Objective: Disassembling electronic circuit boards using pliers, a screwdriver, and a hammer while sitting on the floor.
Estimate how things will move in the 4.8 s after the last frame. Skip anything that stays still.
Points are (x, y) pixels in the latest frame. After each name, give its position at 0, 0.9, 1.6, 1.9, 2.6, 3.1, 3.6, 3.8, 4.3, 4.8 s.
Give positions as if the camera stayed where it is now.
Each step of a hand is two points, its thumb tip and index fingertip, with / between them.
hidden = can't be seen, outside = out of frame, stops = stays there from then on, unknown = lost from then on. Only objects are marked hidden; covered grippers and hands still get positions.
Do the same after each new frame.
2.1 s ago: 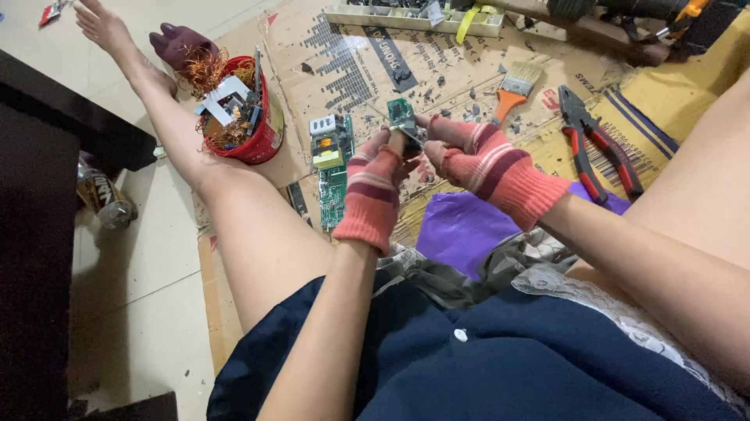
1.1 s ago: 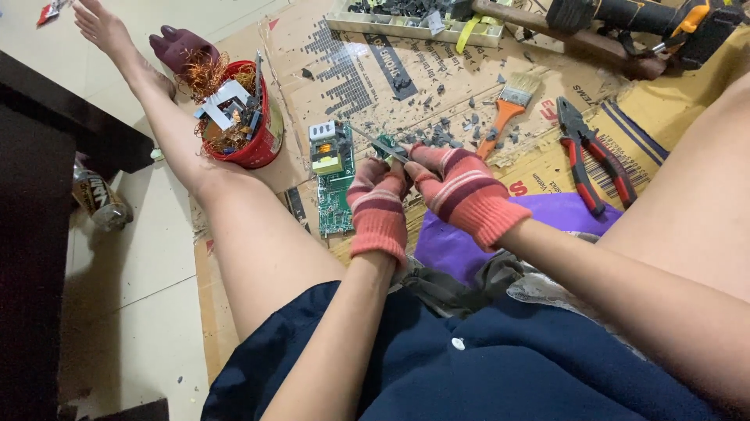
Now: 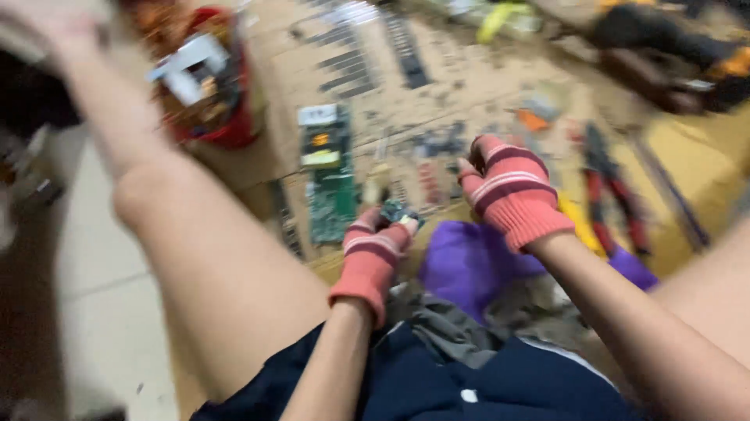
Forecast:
small green circuit board: (401, 215) (420, 182) (433, 183) (438, 188) (437, 184) (421, 183) (423, 194) (402, 174) (412, 172) (413, 167)
red and black pliers: (605, 185) (605, 185) (605, 185) (605, 185) (605, 185) (605, 185) (605, 185) (587, 168) (607, 160) (485, 183)
screwdriver with cloth-wrapped handle: hidden (486, 177) (484, 177) (478, 172) (493, 185) (503, 194) (479, 235) stops
left hand: (408, 218)/(394, 212) (425, 185)/(405, 178) (432, 187)/(419, 191) (431, 190)/(424, 195) (456, 180)/(450, 186) (416, 194)/(415, 168) (416, 207)/(408, 172) (422, 187)/(400, 166) (421, 173)/(405, 170) (427, 177)/(409, 159)
right hand: (463, 169)/(475, 163) (491, 183)/(490, 176) (494, 173)/(480, 170) (485, 163)/(475, 166) (436, 187)/(441, 173) (504, 205)/(505, 189) (592, 198)/(619, 187) (588, 194)/(614, 210) (597, 191)/(602, 198) (504, 233)/(505, 234)

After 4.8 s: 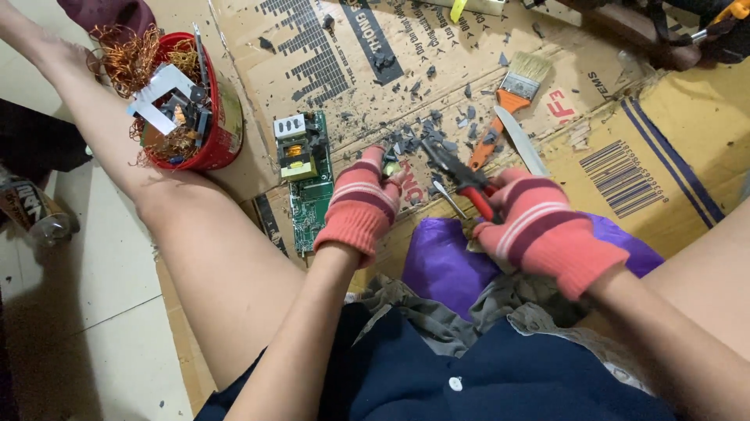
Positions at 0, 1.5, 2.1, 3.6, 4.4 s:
small green circuit board: (389, 166) (345, 164) (330, 159) hidden (338, 185)
red and black pliers: (463, 178) (402, 141) (200, 86) (353, 115) (353, 115)
left hand: (403, 176)/(385, 157) (360, 163)/(354, 158) (337, 166)/(326, 153) (276, 217)/(269, 216) (339, 193)/(332, 180)
right hand: (486, 232)/(489, 230) (428, 191)/(426, 190) (266, 109)/(257, 106) (216, 206)/(244, 198) (477, 151)/(480, 147)

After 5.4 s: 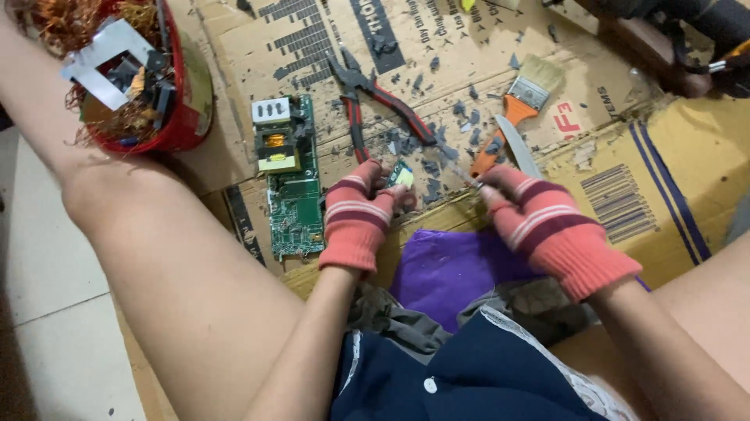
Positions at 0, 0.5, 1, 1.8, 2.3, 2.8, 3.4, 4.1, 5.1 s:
small green circuit board: (400, 177) (388, 177) (405, 189) (411, 194) (409, 192) (406, 193) (403, 195) stops
screwdriver with cloth-wrapped handle: (483, 189) (453, 209) (492, 190) (475, 220) (468, 213) (466, 184) (446, 167) hidden (444, 235)
left hand: (406, 190)/(395, 177) (373, 184)/(374, 172) (391, 176)/(414, 167) (400, 199)/(390, 193) (399, 202)/(392, 193) (395, 200)/(389, 196) (393, 204)/(385, 202) (394, 199)/(391, 195) (390, 206)/(387, 201)
right hand: (491, 199)/(476, 184) (453, 223)/(456, 195) (498, 212)/(509, 186) (479, 224)/(473, 214) (470, 215)/(467, 207) (478, 189)/(470, 183) (457, 165)/(451, 167) (426, 220)/(436, 225) (445, 241)/(443, 236)

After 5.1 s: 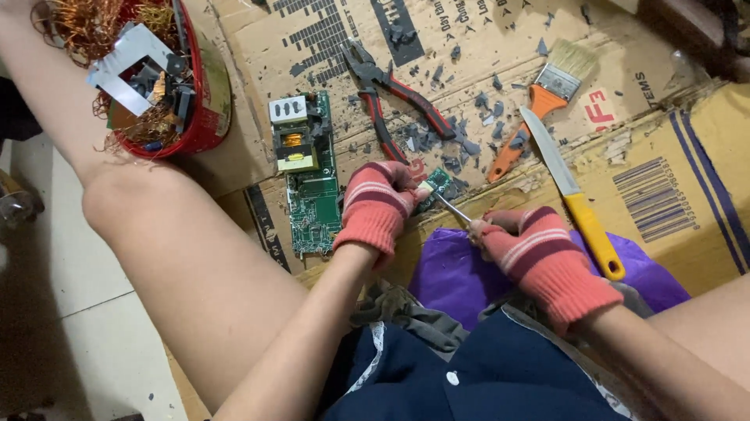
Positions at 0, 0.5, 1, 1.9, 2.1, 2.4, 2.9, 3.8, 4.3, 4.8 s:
small green circuit board: (432, 187) (432, 191) (433, 190) (431, 190) (433, 189) (430, 195) (416, 187) (424, 193) (414, 187) (406, 192)
screwdriver with cloth-wrapped handle: (475, 227) (487, 220) (489, 221) (485, 220) (487, 216) (449, 196) (506, 158) (502, 209) (466, 210) (469, 214)
left hand: (419, 195)/(417, 191) (419, 200)/(420, 195) (417, 199)/(422, 195) (420, 196)/(419, 192) (421, 196)/(419, 192) (426, 197)/(429, 193) (421, 207)/(401, 188) (424, 186)/(410, 165) (414, 174)/(406, 177) (411, 184)/(397, 188)
right hand: (476, 233)/(474, 227) (483, 231)/(488, 221) (490, 229)/(494, 220) (482, 230)/(487, 219) (484, 227)/(486, 214) (454, 220)/(456, 202) (510, 170)/(509, 160) (510, 222)/(507, 205) (466, 223)/(468, 204) (470, 222)/(471, 208)

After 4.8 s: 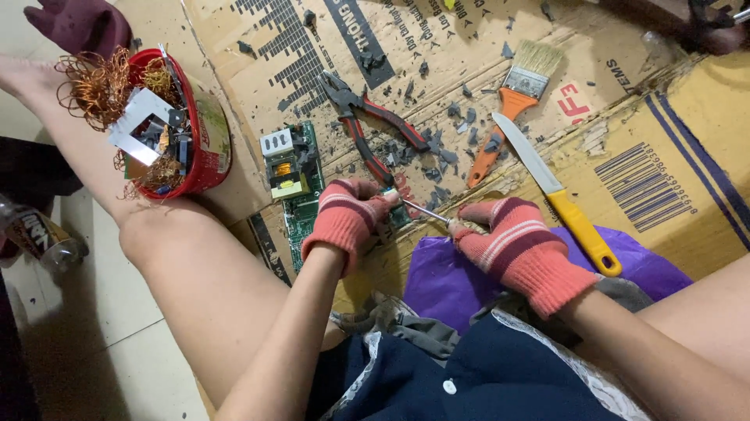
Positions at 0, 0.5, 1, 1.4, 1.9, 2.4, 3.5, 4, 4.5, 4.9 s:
small green circuit board: (395, 208) (402, 209) (409, 207) (407, 202) (407, 209) (409, 206) (410, 210) stops
screwdriver with cloth-wrapped handle: (455, 225) (444, 206) (416, 198) (437, 196) (446, 200) (456, 204) (434, 217) (435, 219) (454, 221) (424, 197)
left hand: (398, 200)/(388, 205) (403, 201)/(392, 197) (409, 200)/(403, 195) (400, 197)/(404, 191) (394, 201)/(404, 198) (394, 202)/(408, 199) (402, 202)/(405, 204) (401, 201)/(401, 200) stops
right hand: (455, 232)/(458, 218) (451, 211)/(445, 216) (435, 194)/(448, 213) (432, 206)/(439, 209) (438, 225)/(463, 232) (446, 211)/(453, 221) (437, 245)/(451, 239) (431, 241)/(449, 237) (444, 237)/(451, 219) (419, 218)/(424, 199)

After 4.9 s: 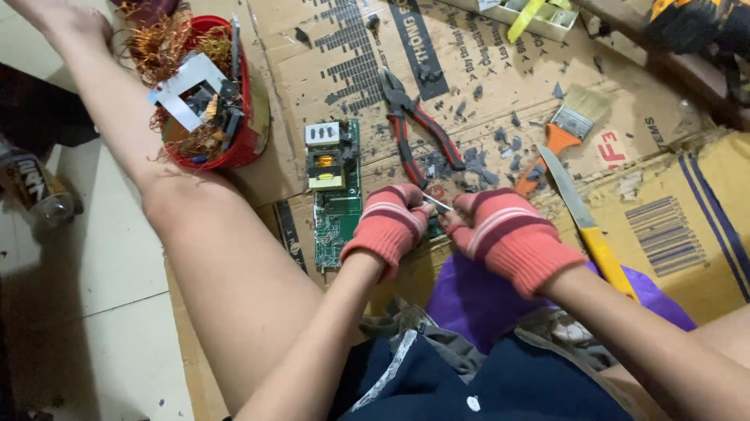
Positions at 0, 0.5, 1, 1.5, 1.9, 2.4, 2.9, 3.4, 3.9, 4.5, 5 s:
small green circuit board: (431, 222) (447, 195) (472, 209) (479, 214) (462, 211) (407, 199) (388, 184) (392, 170) (413, 172) (407, 173) (438, 178)
red and black pliers: (408, 115) (408, 115) (408, 115) (408, 115) (408, 115) (418, 117) (412, 99) (482, 147) (473, 184) (483, 181) (490, 178)
screwdriver with cloth-wrapped handle: (451, 210) (542, 186) (538, 191) (563, 192) (512, 172) (590, 199) hidden hidden hidden hidden hidden
left hand: (429, 210)/(426, 209) (446, 209)/(444, 195) (494, 219)/(466, 188) (501, 221)/(476, 195) (476, 220)/(459, 197) (407, 201)/(402, 197) (391, 184)/(378, 180) (360, 161)/(385, 172) (392, 158)/(412, 165) (419, 168)/(413, 161) (428, 160)/(435, 183)
right hand: (450, 229)/(452, 212) (529, 187)/(531, 173) (498, 204)/(483, 195) (510, 224)/(498, 198) (520, 168)/(493, 167) (416, 152)/(448, 117) (406, 142)/(442, 122) (520, 203)/(498, 191) (506, 231)/(507, 212) (523, 213)/(529, 199) (524, 188)/(541, 186)

